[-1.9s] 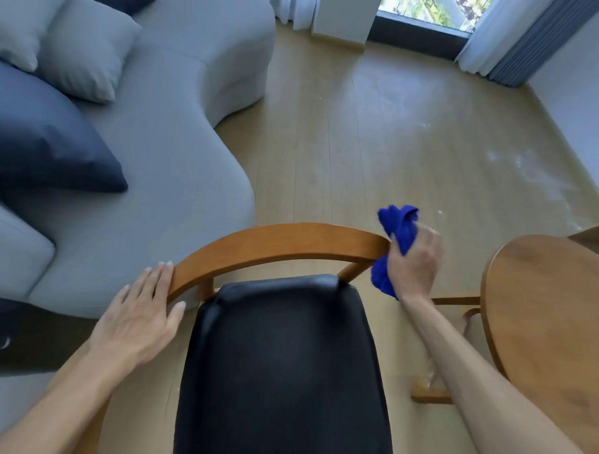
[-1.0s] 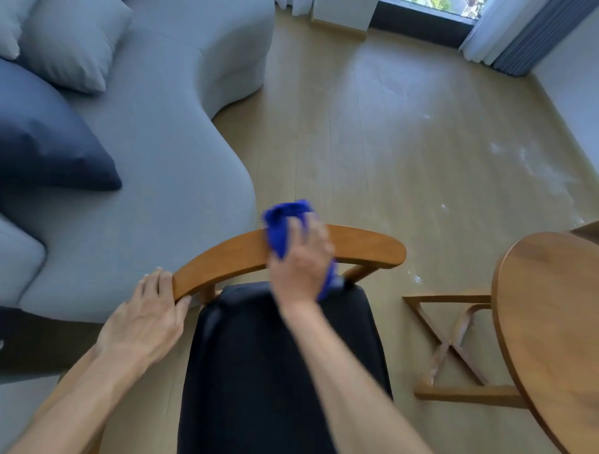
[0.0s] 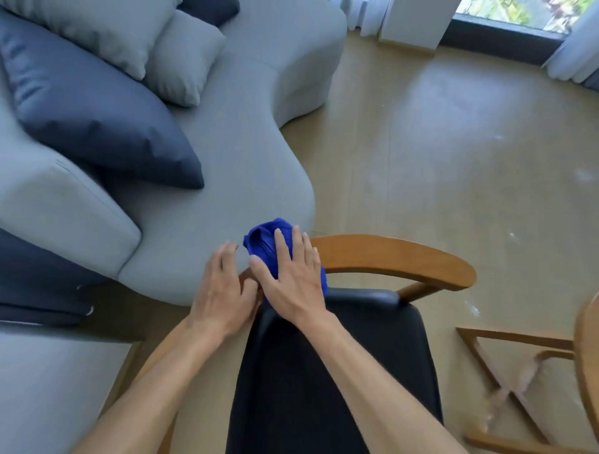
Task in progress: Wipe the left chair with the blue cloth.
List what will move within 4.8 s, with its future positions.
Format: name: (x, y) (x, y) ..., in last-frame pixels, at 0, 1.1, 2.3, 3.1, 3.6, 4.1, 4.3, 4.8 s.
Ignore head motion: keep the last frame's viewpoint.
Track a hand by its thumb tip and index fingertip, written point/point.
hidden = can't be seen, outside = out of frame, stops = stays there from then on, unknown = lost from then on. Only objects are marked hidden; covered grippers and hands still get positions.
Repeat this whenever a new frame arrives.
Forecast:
blue cloth: (279, 253) (309, 272) (488, 453) outside outside outside outside (398, 313)
left hand: (252, 271)/(235, 241) (314, 252)/(298, 224) (378, 379)/(452, 344) outside/(430, 448) outside outside/(563, 393) (509, 415)/(528, 387) (231, 302)/(218, 272)
right hand: (258, 256)/(277, 229) (312, 238)/(309, 235) (576, 432)/(524, 374) outside/(512, 432) (594, 453)/(563, 432) (551, 428)/(583, 408) outside/(541, 340) (395, 305)/(394, 281)

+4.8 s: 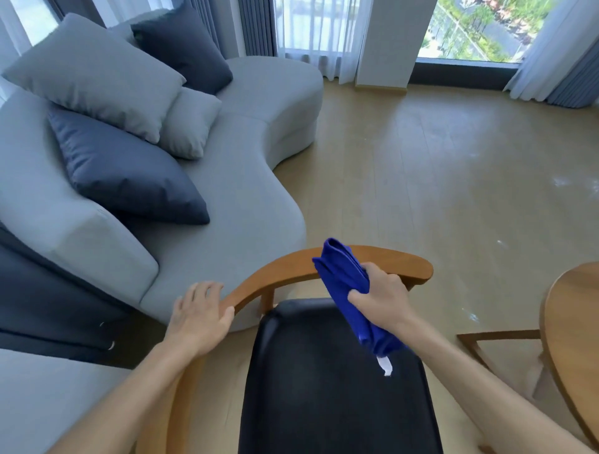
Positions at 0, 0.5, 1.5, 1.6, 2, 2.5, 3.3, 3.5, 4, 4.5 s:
blue cloth: (356, 296) (276, 270) (252, 286) (297, 265) (403, 353) (391, 349) outside outside (304, 410) (323, 318)
left hand: (231, 301)/(221, 281) (228, 308)/(221, 293) (228, 309)/(218, 308) (230, 304)/(222, 300) (233, 303)/(223, 294) (231, 306)/(221, 301) stops
right hand: (352, 289)/(351, 273) (245, 282)/(248, 258) (241, 291)/(233, 277) (299, 274)/(291, 256) (402, 343)/(414, 323) (379, 339)/(385, 321) outside outside (305, 419)/(288, 406) (327, 322)/(312, 305)

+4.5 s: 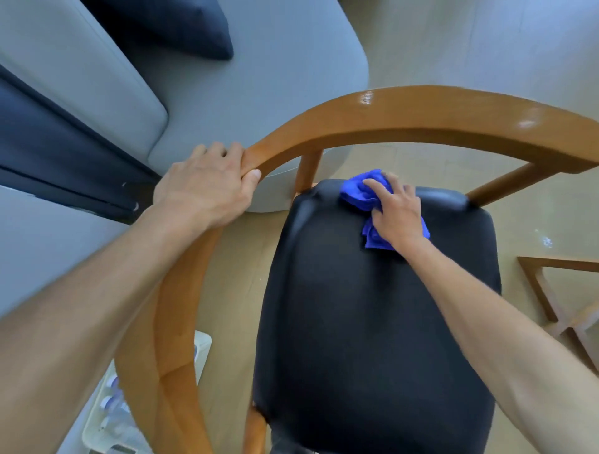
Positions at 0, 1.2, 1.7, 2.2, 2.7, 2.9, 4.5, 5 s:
blue cloth: (379, 208) (371, 378) (422, 265) (445, 294) (331, 304) (376, 311) (495, 227) (489, 300)
left hand: (257, 162)/(238, 154) (291, 165)/(280, 106) (319, 156)/(316, 94) (364, 141)/(366, 97) (359, 143)/(367, 96) (361, 140)/(367, 94) (365, 135)/(368, 87) (369, 134)/(370, 87)
right hand: (384, 213)/(367, 188) (371, 382)/(348, 386) (412, 271)/(413, 239) (460, 300)/(427, 277) (319, 301)/(307, 293) (365, 320)/(351, 310) (504, 222)/(508, 194) (505, 309)/(494, 275)

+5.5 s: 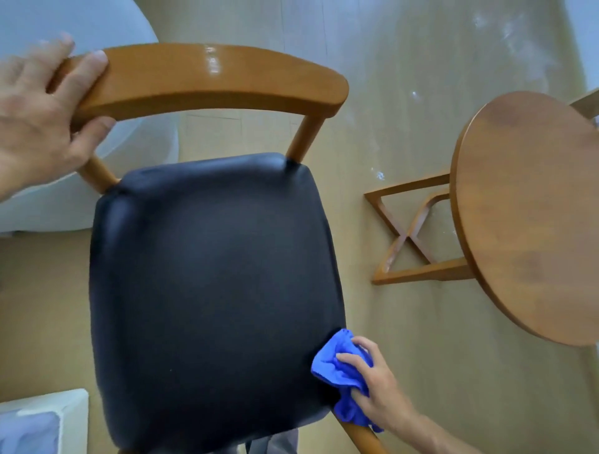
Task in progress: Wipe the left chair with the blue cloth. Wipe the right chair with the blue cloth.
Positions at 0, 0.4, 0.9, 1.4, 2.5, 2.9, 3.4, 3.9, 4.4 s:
blue cloth: (344, 374) (259, 231) (276, 418) (175, 412) hidden hidden hidden hidden hidden
left hand: (117, 128)/(109, 69) (78, 151)/(52, 80) outside outside unknown
right hand: (357, 386)/(336, 359) (266, 238)/(257, 207) (286, 438)/(257, 439) (178, 452)/(153, 453) unknown

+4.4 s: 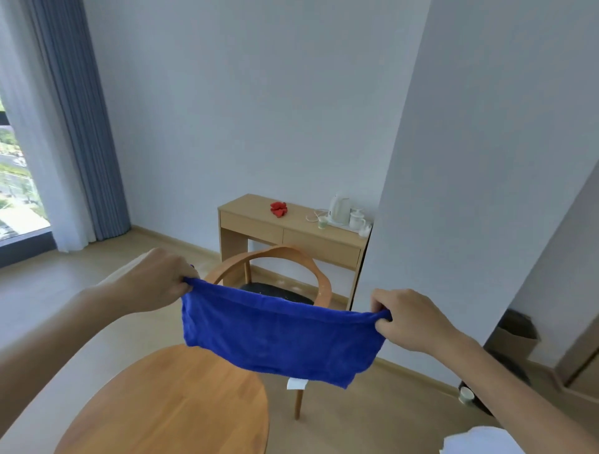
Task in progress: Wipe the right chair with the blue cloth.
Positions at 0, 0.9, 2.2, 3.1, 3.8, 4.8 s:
blue cloth: (283, 332) (309, 306) (347, 293) (337, 303) (341, 297) (343, 307)
left hand: (185, 282)/(187, 292) (235, 229)/(237, 236) (317, 305)/(305, 299) (299, 265)/(302, 265) (290, 259)/(301, 270) (313, 272)/(324, 265)
right hand: (382, 317)/(376, 318) (375, 294)/(376, 296) (358, 261)/(345, 261) (372, 289)/(370, 283) (369, 275)/(363, 273) (370, 276)/(362, 274)

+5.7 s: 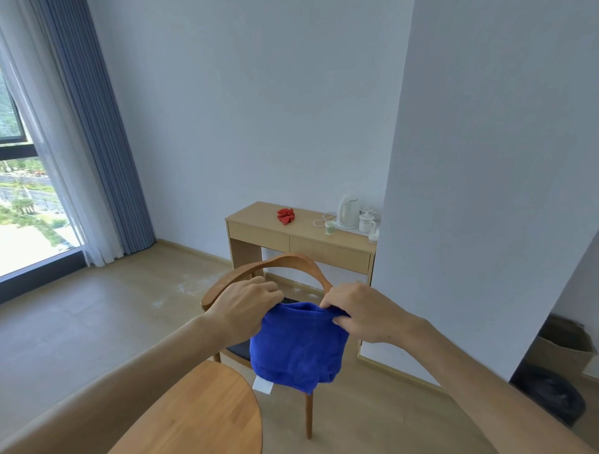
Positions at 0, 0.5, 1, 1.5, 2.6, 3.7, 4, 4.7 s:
blue cloth: (298, 344) (303, 354) (306, 345) (315, 335) (338, 256) (300, 255) (291, 271) (260, 293)
left hand: (272, 300)/(283, 303) (280, 320)/(277, 313) (286, 314)/(303, 314) (291, 303)/(315, 282) (330, 241)/(327, 229) (270, 275)/(254, 272) (263, 301)/(248, 302) (209, 290)/(197, 293)
right hand: (334, 311)/(318, 310) (337, 317)/(301, 322) (327, 314)/(304, 328) (326, 300)/(305, 307) (342, 261)/(333, 246) (304, 254)/(293, 250) (294, 268)/(284, 268) (264, 289)/(253, 289)

